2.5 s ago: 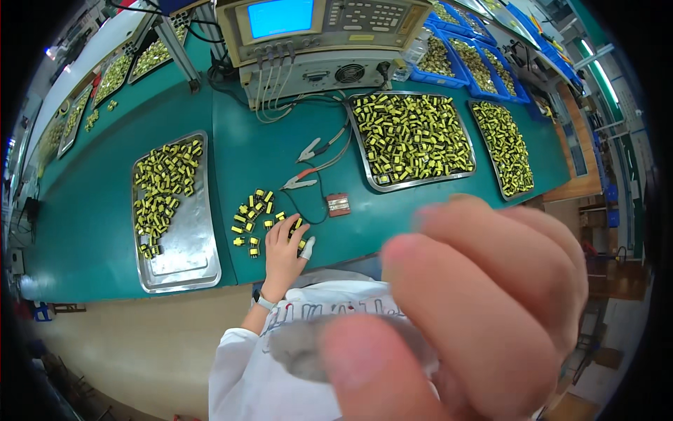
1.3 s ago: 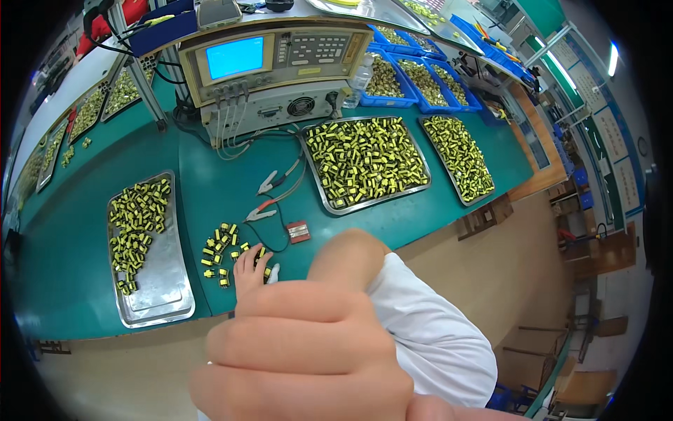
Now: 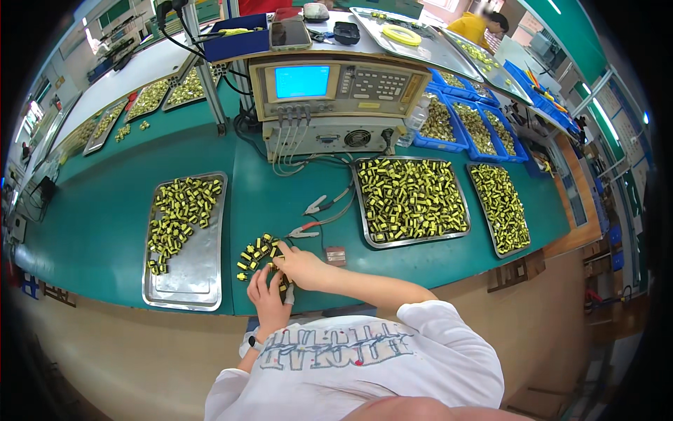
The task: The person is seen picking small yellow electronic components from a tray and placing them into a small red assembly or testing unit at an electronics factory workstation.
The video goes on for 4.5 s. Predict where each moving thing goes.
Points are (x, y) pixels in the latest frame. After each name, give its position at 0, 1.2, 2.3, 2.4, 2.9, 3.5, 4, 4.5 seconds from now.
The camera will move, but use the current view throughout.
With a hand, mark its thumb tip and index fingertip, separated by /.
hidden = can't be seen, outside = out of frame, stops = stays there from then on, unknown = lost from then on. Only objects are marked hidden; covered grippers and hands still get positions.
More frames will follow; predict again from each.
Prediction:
left hand: (287, 292)/(280, 274) (302, 280)/(304, 259) (310, 282)/(309, 272) (311, 283)/(310, 273) (316, 286)/(314, 275) (314, 285)/(314, 271) (313, 285)/(314, 272) (325, 279)/(323, 259)
right hand: (293, 278)/(278, 263) (322, 283)/(314, 261) (337, 272)/(338, 259) (339, 268)/(343, 254) (350, 268)/(352, 254) (350, 258)/(348, 250) (346, 252)/(348, 252) (326, 259)/(321, 257)

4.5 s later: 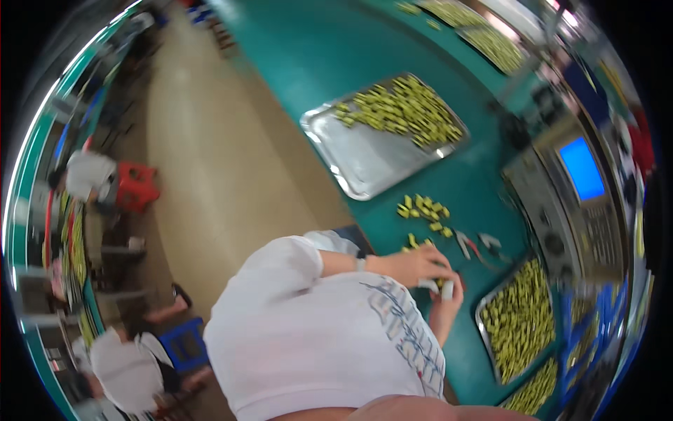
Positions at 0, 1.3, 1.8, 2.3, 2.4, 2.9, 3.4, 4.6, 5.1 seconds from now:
yellow and black component: hidden hidden (457, 311) (453, 305) (456, 308) (434, 296) hidden hidden hidden
yellow and black component: hidden hidden (422, 279) (430, 280) (431, 277) (430, 282) (454, 299) (454, 291) hidden
left hand: (434, 288)/(452, 279) (418, 283)/(435, 278) (415, 284)/(427, 275) (423, 286)/(434, 273) (424, 286)/(435, 272) (424, 288)/(436, 273) (417, 269)/(433, 256) (429, 287)/(440, 269) (433, 284)/(446, 269)
right hand: (449, 278)/(447, 272) (460, 301)/(463, 295) (454, 300)/(459, 295) (449, 295)/(457, 290) (451, 296)/(458, 291) (445, 288)/(440, 281) (449, 304)/(457, 294) (458, 294)/(454, 284) (450, 284)/(447, 278)

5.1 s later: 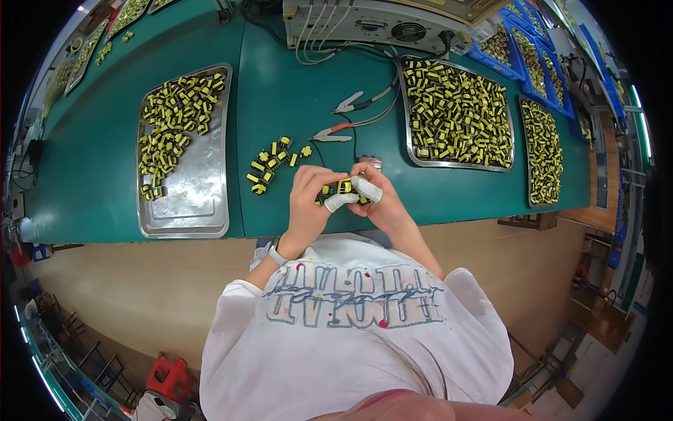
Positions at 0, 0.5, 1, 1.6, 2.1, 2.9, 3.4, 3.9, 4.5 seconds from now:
yellow and black component: (344, 187) (376, 173) (383, 168) hidden hidden hidden hidden hidden hidden
yellow and black component: hidden hidden hidden hidden (326, 180) (346, 208) (387, 173) (381, 169) (366, 191)
left hand: (350, 197)/(342, 176) (337, 210)/(335, 183) (332, 195)/(325, 162) (325, 182)/(308, 152) (320, 195)/(318, 171) (312, 195)/(328, 172) (322, 201)/(345, 187) (333, 200)/(345, 182) (338, 198)/(356, 179)
right hand: (360, 180)/(354, 177) (375, 174)/(374, 167) (382, 167)/(381, 165) (483, 114)/(493, 108) (344, 187)/(332, 169) (357, 216)/(342, 203) (391, 173)/(387, 165) (390, 182)/(382, 173) (356, 198)/(355, 179)

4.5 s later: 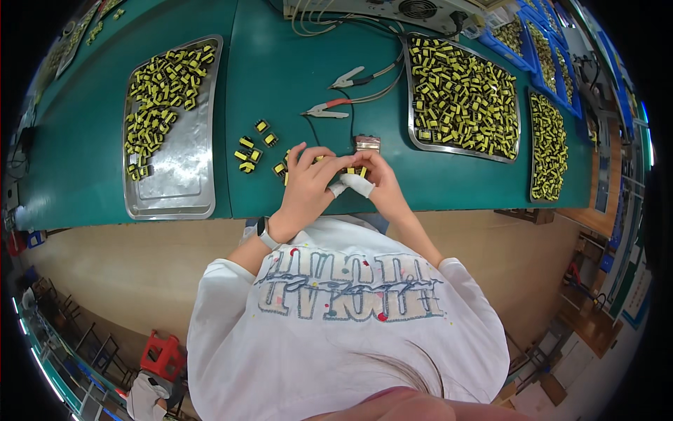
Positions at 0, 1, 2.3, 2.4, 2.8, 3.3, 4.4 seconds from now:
yellow and black component: (262, 126) (262, 126) (262, 126) (262, 126) (262, 126) (277, 129) hidden
left hand: (332, 177)/(351, 159) (348, 188)/(344, 166) (347, 192)/(345, 165) (335, 194)/(340, 164) (314, 184)/(301, 145) (298, 172)/(277, 136) (319, 183)/(323, 153)
right hand: (350, 178)/(351, 158) (354, 163)/(342, 167) (351, 171)/(354, 167) (361, 160)/(364, 157) (377, 145)/(381, 147) (440, 98)/(461, 86) (385, 140)/(386, 143)

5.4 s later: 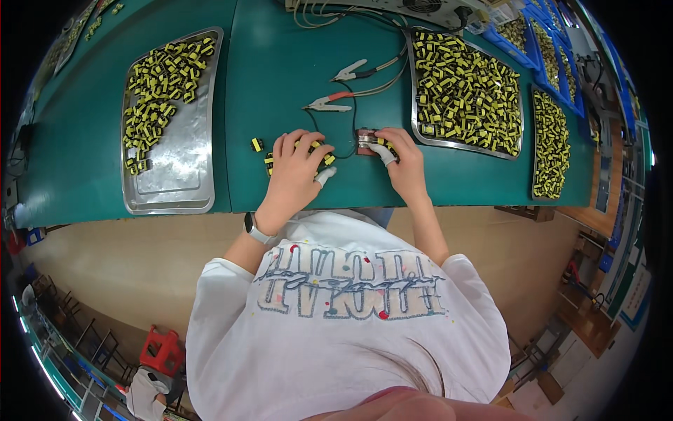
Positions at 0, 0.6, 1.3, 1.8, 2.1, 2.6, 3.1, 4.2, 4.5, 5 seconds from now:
yellow and black component: (328, 159) (335, 156) (348, 166) (379, 145) (380, 145) hidden hidden hidden hidden hidden
left hand: (328, 170)/(330, 150) (333, 167)/(334, 147) (339, 176)/(349, 150) (314, 163)/(315, 135) (308, 165)/(315, 138) (330, 176)/(344, 142) (319, 179)/(316, 145) (326, 180)/(322, 156) stops
right hand: (381, 151)/(377, 135) (386, 158)/(375, 138) (358, 156)/(348, 156) (393, 158)/(383, 142) (395, 162)/(381, 144) (350, 154)/(348, 149) (386, 157)/(380, 140) (390, 149)/(393, 136) (394, 160)/(387, 137) (469, 104)/(483, 95)

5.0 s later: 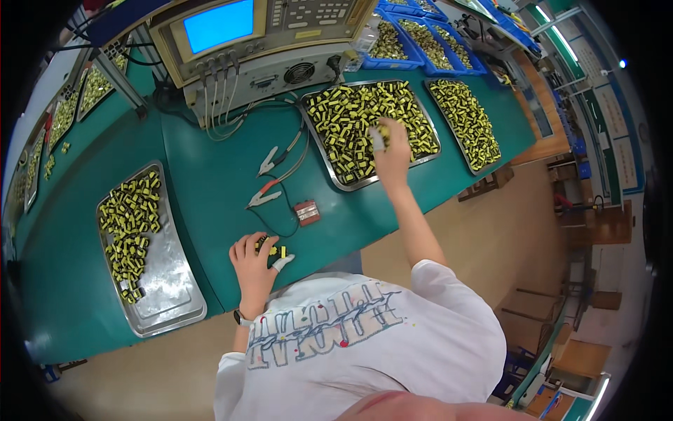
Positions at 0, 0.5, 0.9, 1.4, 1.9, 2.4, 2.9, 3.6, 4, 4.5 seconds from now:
yellow and black component: (283, 252) (286, 248) (290, 249) (322, 212) (314, 210) (313, 230) hidden hidden hidden hidden
yellow and black component: hidden hidden hidden (284, 247) (283, 247) (293, 236) (312, 209) (317, 209) (325, 208) hidden
yellow and black component: hidden hidden hidden hidden hidden hidden (270, 247) (257, 244) (261, 237) (298, 241)
left hand: (285, 257)/(274, 241) (273, 258)/(268, 237) (265, 264)/(274, 240) (273, 259)/(284, 241) (273, 261)/(281, 237) (290, 252)/(284, 233) (262, 258)/(265, 243) (262, 253)/(252, 235) (266, 246)/(259, 231) (300, 249)/(291, 239)
right hand: (370, 137)/(377, 123) (321, 194)/(321, 176) (298, 252)/(289, 240) (327, 220)/(319, 207) (331, 217)/(313, 205) (299, 240)/(295, 229) (326, 215)/(311, 207) (334, 216)/(316, 208) (319, 215)/(311, 209) (306, 227)/(300, 228)

